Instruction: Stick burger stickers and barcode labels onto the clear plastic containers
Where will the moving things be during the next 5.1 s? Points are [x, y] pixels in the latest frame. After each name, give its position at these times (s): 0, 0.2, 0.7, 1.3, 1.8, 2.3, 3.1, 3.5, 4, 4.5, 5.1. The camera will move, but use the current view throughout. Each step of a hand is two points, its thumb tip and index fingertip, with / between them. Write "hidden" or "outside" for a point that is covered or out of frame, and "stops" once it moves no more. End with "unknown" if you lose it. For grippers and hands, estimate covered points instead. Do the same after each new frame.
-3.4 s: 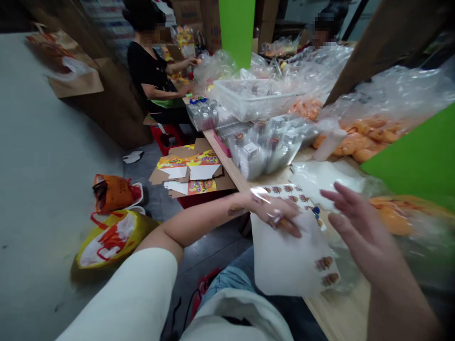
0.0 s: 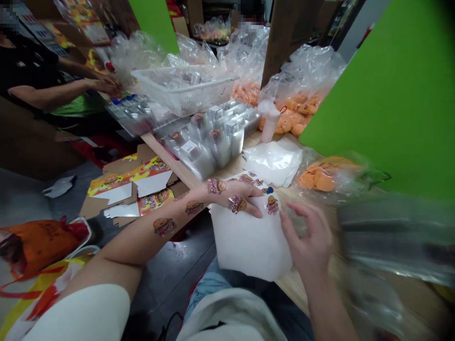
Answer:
white sticker backing sheet: [250, 237] [258, 235] [246, 231] [281, 165] [275, 159] stops
clear plastic clamshell container: hidden hidden hidden [287, 239] [287, 239] [287, 239] [287, 239] [287, 239] [295, 242] [339, 273] [389, 317]
burger sticker: [272, 205] [286, 217] [294, 200] [330, 224] [312, 238] [292, 253] [293, 266] [295, 265] [308, 268] [354, 305] outside
left hand: [262, 219]/[260, 214] [269, 213]/[263, 209] [260, 212]/[265, 211] [310, 145]/[310, 137] [280, 214]/[280, 218] [286, 265]/[283, 261] [285, 278]/[296, 252] [289, 266]/[296, 250] [299, 264]/[298, 251] [316, 259]/[307, 248] [310, 261]/[298, 239]
right hand: [278, 215]/[277, 205] [278, 212]/[271, 204] [303, 200]/[297, 200] [342, 230]/[336, 231] [300, 210]/[302, 196] [298, 254]/[292, 237] [303, 260]/[306, 248] [304, 262]/[312, 247] [297, 277]/[322, 249] [362, 331]/[376, 295] outside/[412, 330]

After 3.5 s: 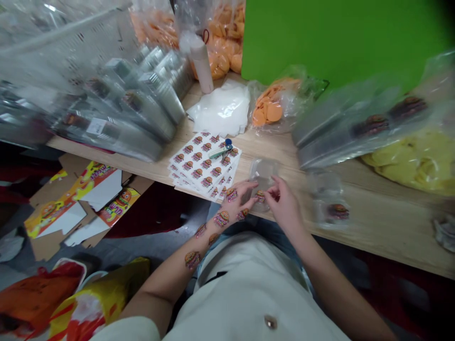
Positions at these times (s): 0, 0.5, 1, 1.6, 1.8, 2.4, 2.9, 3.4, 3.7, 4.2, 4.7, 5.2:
clear plastic clamshell container: [263, 185] [262, 180] [297, 186] [335, 198] [333, 199] [335, 200] [335, 200] [335, 200] [335, 200] [335, 200] hidden hidden
clear plastic clamshell container: hidden hidden [260, 179] [260, 179] [260, 179] [260, 179] [260, 179] [260, 179] [260, 179] [258, 175] [332, 198] [335, 198]
burger sticker: [260, 197] [265, 193] [306, 203] [349, 213] [347, 212] [342, 213] [342, 213] [342, 213] [342, 213] [342, 213] hidden hidden
burger sticker: [231, 194] hidden hidden hidden hidden [237, 185] [270, 184] [255, 190] [255, 189] [262, 187] [342, 213] [342, 214]
left hand: [257, 200]/[259, 185] [255, 194]/[257, 184] [269, 183]/[264, 178] [267, 187]/[257, 175] [267, 189]/[259, 176] [257, 188]/[259, 175] [254, 202]/[259, 175] [255, 203]/[254, 174] [254, 193]/[252, 171] [247, 181]/[242, 165] [291, 197]/[295, 183] [268, 183]/[268, 174]
right hand: [268, 191]/[273, 176] [262, 205]/[275, 173] [311, 217]/[318, 187] [348, 222]/[348, 198] [348, 225]/[349, 200] [265, 183]/[264, 166] [277, 179]/[275, 173] [261, 186]/[266, 170] [259, 185]/[264, 170] [260, 197]/[269, 168] [357, 229]/[348, 207] [275, 195]/[269, 195]

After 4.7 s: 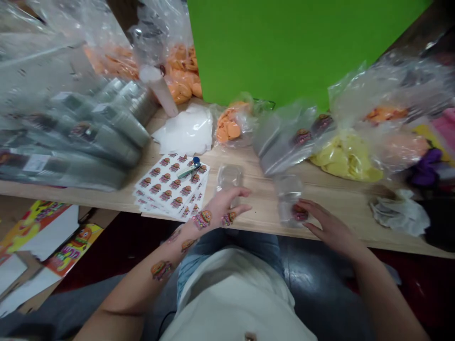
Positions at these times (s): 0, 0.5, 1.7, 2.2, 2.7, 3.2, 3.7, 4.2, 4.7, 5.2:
clear plastic clamshell container: [230, 184] [230, 184] [230, 184] [230, 184] [223, 187] [266, 196] [295, 200] [289, 201] stops
burger sticker: hidden [244, 215] [223, 199] [224, 199] [226, 196] [269, 209] [302, 213] [297, 213] stops
left hand: [249, 206]/[252, 193] [230, 196]/[231, 187] [216, 210]/[218, 189] [222, 204]/[221, 189] [207, 196]/[206, 185] [232, 198]/[227, 202] [225, 190]/[218, 184] unknown
right hand: [311, 224]/[301, 206] [231, 208]/[227, 209] [226, 193]/[215, 187] [225, 193]/[213, 188] [222, 207]/[227, 180] [268, 222]/[271, 196] [300, 221]/[298, 201] [205, 212]/[200, 213] [226, 190]/[219, 175] [228, 191]/[221, 177]

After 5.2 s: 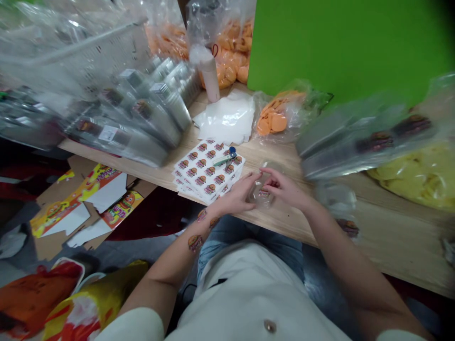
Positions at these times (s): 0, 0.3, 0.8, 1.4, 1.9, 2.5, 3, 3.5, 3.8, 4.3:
clear plastic clamshell container: [264, 185] [264, 185] [267, 185] [290, 195] [339, 212] stops
burger sticker: [262, 193] [261, 194] [261, 193] [291, 213] [348, 229] stops
burger sticker: hidden hidden hidden hidden hidden [293, 182] [263, 194] [263, 195] [264, 195] [269, 197]
left hand: [256, 205]/[263, 175] [255, 202]/[263, 176] [263, 196]/[263, 175] [285, 208]/[280, 188] [269, 200]/[279, 183] [260, 196]/[269, 184] [262, 206]/[265, 178] [258, 197]/[264, 177] [265, 199]/[265, 177] [259, 192]/[261, 184]
right hand: [266, 188]/[260, 171] [265, 188]/[263, 172] [273, 191]/[282, 170] [295, 229]/[296, 200] [350, 234]/[347, 211] [298, 185]/[295, 182] [269, 189]/[274, 176] [267, 190]/[272, 178] [270, 191]/[278, 175] [267, 208]/[276, 181]

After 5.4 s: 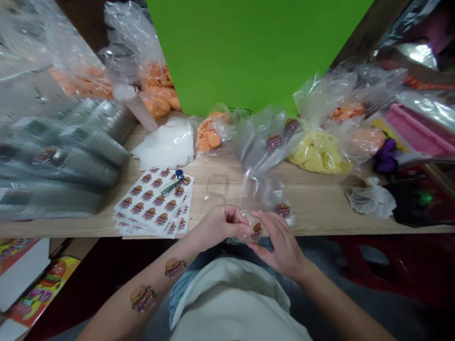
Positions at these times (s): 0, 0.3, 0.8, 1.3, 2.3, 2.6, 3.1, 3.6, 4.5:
clear plastic clamshell container: [256, 208] [256, 206] [277, 201] stops
clear plastic clamshell container: hidden hidden [234, 193] [205, 190] [211, 203] stops
burger sticker: [256, 230] [258, 226] [284, 214] stops
burger sticker: hidden hidden hidden [156, 244] [194, 203] [216, 209] [215, 212] [220, 201] [216, 212]
burger sticker: [174, 268] [175, 259] [168, 262] hidden hidden hidden hidden hidden hidden
left hand: [253, 232]/[247, 229] [248, 224]/[250, 219] [234, 207]/[225, 213] [202, 192]/[194, 184] unknown
right hand: [255, 243]/[259, 216] [252, 241]/[259, 208] [277, 230]/[275, 203] [245, 219]/[244, 199] [200, 205]/[197, 205] [218, 204]/[219, 188] [216, 207]/[216, 191] stops

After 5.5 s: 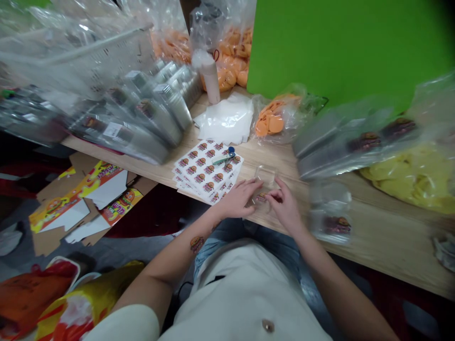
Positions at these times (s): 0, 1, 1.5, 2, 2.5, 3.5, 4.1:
clear plastic clamshell container: [263, 189] [263, 189] [261, 189] [337, 209] [334, 214] stops
burger sticker: [260, 199] [261, 199] [262, 200] [346, 228] [340, 227] stops
burger sticker: hidden hidden [196, 228] [227, 223] [238, 213] [254, 196] [254, 196]
left hand: [256, 209]/[265, 185] [262, 201]/[266, 186] [253, 191]/[255, 185] [284, 196]/[284, 186] [279, 186]/[283, 182] [254, 211]/[258, 182] [257, 202]/[258, 180]
right hand: [267, 197]/[274, 179] [267, 196]/[274, 179] [264, 209]/[274, 183] [352, 244]/[347, 223] [245, 223]/[237, 218] [259, 193]/[259, 178] [264, 196]/[276, 174]

